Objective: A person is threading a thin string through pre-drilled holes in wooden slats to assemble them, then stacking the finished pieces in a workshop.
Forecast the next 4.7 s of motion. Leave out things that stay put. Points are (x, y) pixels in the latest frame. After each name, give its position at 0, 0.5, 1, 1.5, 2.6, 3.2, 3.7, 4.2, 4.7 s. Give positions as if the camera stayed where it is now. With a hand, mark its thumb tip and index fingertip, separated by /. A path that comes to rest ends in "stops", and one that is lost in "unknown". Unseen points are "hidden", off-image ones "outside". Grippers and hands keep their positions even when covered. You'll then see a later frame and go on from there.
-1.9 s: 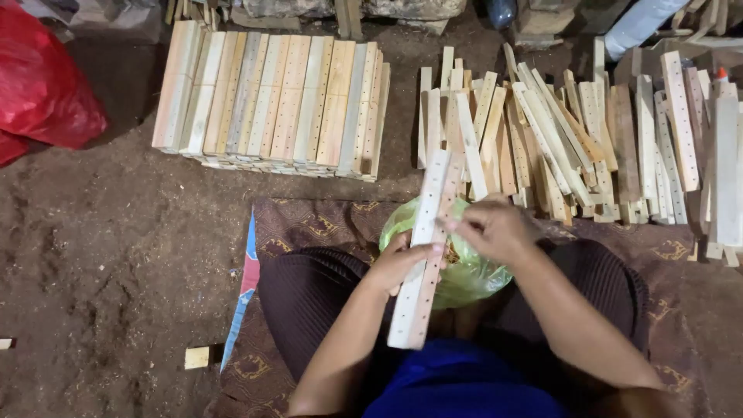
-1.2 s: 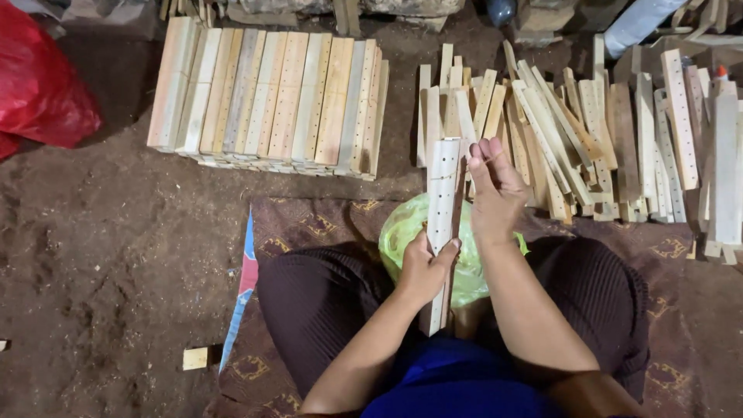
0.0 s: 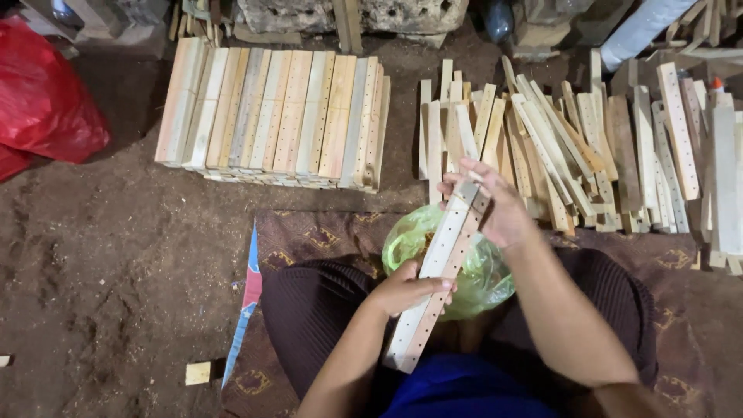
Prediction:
white and pink drilled slat bundle: (438, 275) (479, 233) (460, 225) (460, 224) (452, 230) (452, 226) (448, 226) (430, 217) (333, 195)
left hand: (447, 284)/(443, 283) (448, 311)/(449, 300) (446, 302)/(442, 294) (449, 304)/(446, 298) (450, 301)/(446, 298) (456, 298)/(450, 296) (452, 298)/(446, 293) (435, 284)/(430, 279) (343, 259)/(338, 255)
right hand: (493, 172)/(463, 160) (520, 169)/(497, 175) (465, 178)/(450, 187) (468, 179)/(451, 185) (454, 202)/(441, 210) (469, 198)/(440, 204) (481, 198)/(441, 203) (434, 212)/(443, 221) (334, 210)/(341, 202)

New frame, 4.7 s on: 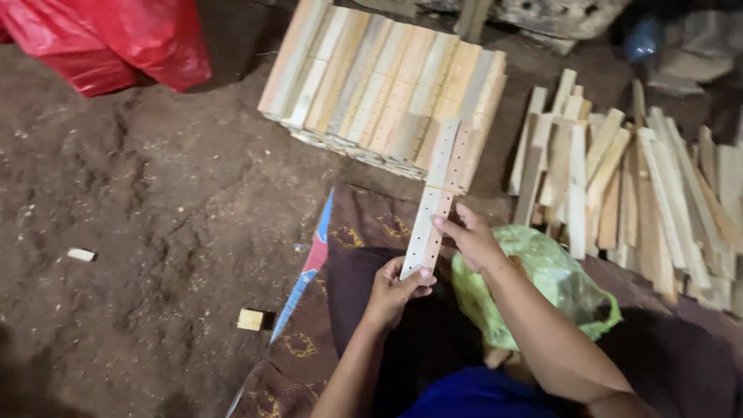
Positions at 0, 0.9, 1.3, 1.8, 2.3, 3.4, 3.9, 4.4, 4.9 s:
white and pink drilled slat bundle: (435, 202) (311, 69) (315, 67) (319, 61) stops
yellowish drilled slat bundle: (577, 192) (577, 192) (577, 192) (577, 192) (577, 191) (514, 220) (550, 210) (527, 218) (522, 220)
left hand: (428, 270)/(419, 262) (293, 116)/(277, 130) (272, 110)/(265, 117) (273, 128)/(264, 135) (410, 186)/(405, 181) (522, 236)/(525, 243) (535, 235)/(537, 239) (547, 258)/(540, 255) (549, 253)/(526, 246)
right hand: (434, 219)/(440, 211) (313, 85)/(326, 76) (303, 84)/(316, 59) (340, 120)/(346, 91) (562, 235)/(575, 226) (569, 231)/(591, 225) (556, 295)/(559, 279) (532, 314)/(534, 306) (535, 319)/(534, 310)

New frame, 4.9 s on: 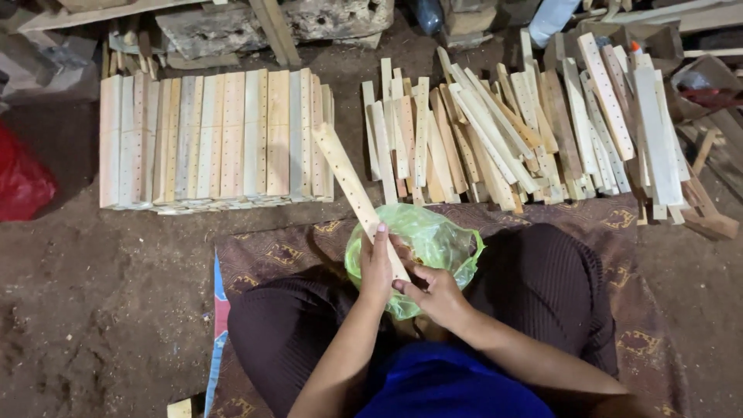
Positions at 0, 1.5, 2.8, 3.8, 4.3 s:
yellowish drilled slat bundle: (363, 207) (388, 221) (395, 220) (405, 221) (405, 221)
left hand: (387, 226)/(380, 227) (396, 234)/(402, 248) (408, 246)/(404, 241) (417, 249)/(414, 242) (416, 248)/(414, 245)
right hand: (401, 286)/(400, 278) (486, 160)/(502, 159) (493, 146)/(504, 137) (537, 140)/(549, 137) (538, 156)/(546, 161)

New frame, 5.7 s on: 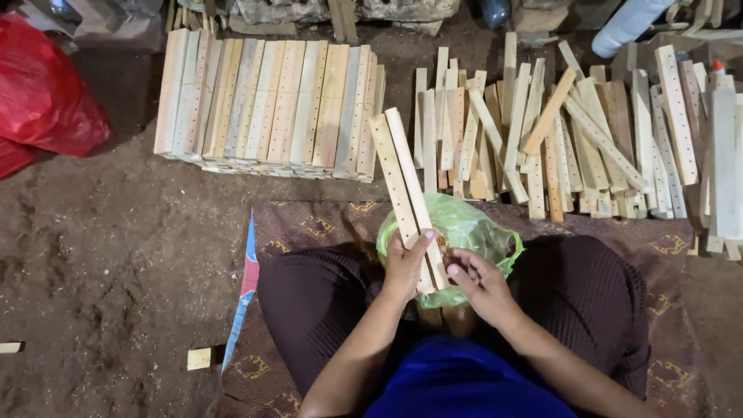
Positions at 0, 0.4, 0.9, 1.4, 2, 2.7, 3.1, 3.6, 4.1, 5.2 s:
yellowish drilled slat bundle: (410, 201) (413, 198) (403, 222) (396, 217) (391, 218) (379, 232) (371, 238) (377, 243) (393, 249) (436, 251)
left hand: (429, 229)/(420, 232) (440, 236)/(432, 234) (418, 222)/(415, 219) (413, 221)/(407, 219) (407, 219)/(399, 217) (386, 208)/(382, 199) (365, 210)/(364, 210) (374, 215)/(374, 212) (395, 219)/(397, 213) (457, 266)/(439, 267)
right hand: (448, 268)/(449, 251) (442, 273)/(436, 264) (430, 276)/(429, 289) (458, 233)/(435, 261) (419, 271)/(414, 269) (415, 277)/(413, 280) (455, 245)/(456, 243) (438, 251)/(436, 246) (444, 236)/(447, 228) (454, 234)/(449, 195)

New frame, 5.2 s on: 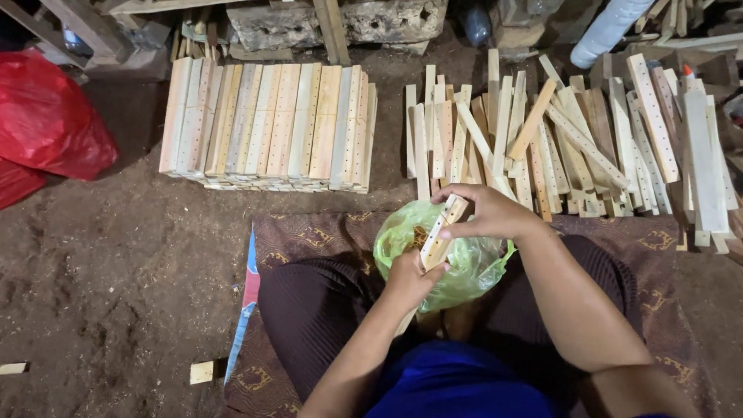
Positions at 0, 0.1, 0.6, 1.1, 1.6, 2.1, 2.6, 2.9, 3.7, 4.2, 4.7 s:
yellowish drilled slat bundle: (427, 255) (429, 254) (415, 251) (417, 240) (412, 255) (432, 233) (447, 223) (446, 236) (441, 239) (437, 234) (444, 234)
left hand: (448, 270)/(432, 272) (447, 270)/(432, 273) (429, 246)/(422, 249) (434, 236)/(429, 236) (428, 267)/(423, 265) (444, 276)/(434, 264) (439, 298)/(435, 294) (434, 308)/(431, 304) (439, 309)/(436, 306) (437, 297)/(432, 296) (443, 300)/(438, 298)
right hand: (442, 237)/(437, 202) (444, 236)/(440, 207) (451, 228)/(458, 221) (460, 202)/(457, 172) (430, 204)/(434, 184) (466, 153)/(460, 147) (489, 164)/(457, 170) (472, 183)/(454, 188) (481, 166)/(449, 176) (453, 204)/(426, 217) (455, 207)/(446, 210)

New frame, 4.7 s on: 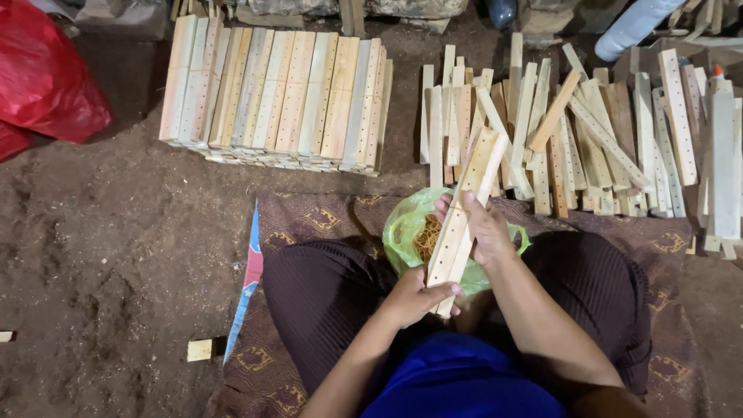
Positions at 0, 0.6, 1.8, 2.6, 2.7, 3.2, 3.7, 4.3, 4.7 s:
yellowish drilled slat bundle: (466, 219) (420, 205) (218, 82) (221, 76) stops
pale pinkish wooden slat: (437, 137) (437, 137) (437, 137) (437, 137) (437, 137) (430, 127) (428, 175) (439, 186) (435, 183)
light tan wooden slat: hidden hidden hidden hidden hidden hidden hidden (533, 149) (490, 156)
left hand: (455, 286)/(448, 283) (428, 267)/(426, 266) (224, 143)/(222, 160) (324, 176)/(317, 181) (348, 184)/(339, 186) (408, 209)/(402, 202) (435, 189)/(433, 191) (442, 204)/(440, 206) (439, 205)/(433, 202)
right hand: (472, 192)/(461, 195) (436, 199)/(437, 204) (233, 104)/(247, 80) (356, 132)/(355, 125) (404, 140)/(408, 137) (432, 166)/(436, 164) (514, 199)/(518, 199) (523, 183)/(532, 175) (493, 214)/(497, 189)

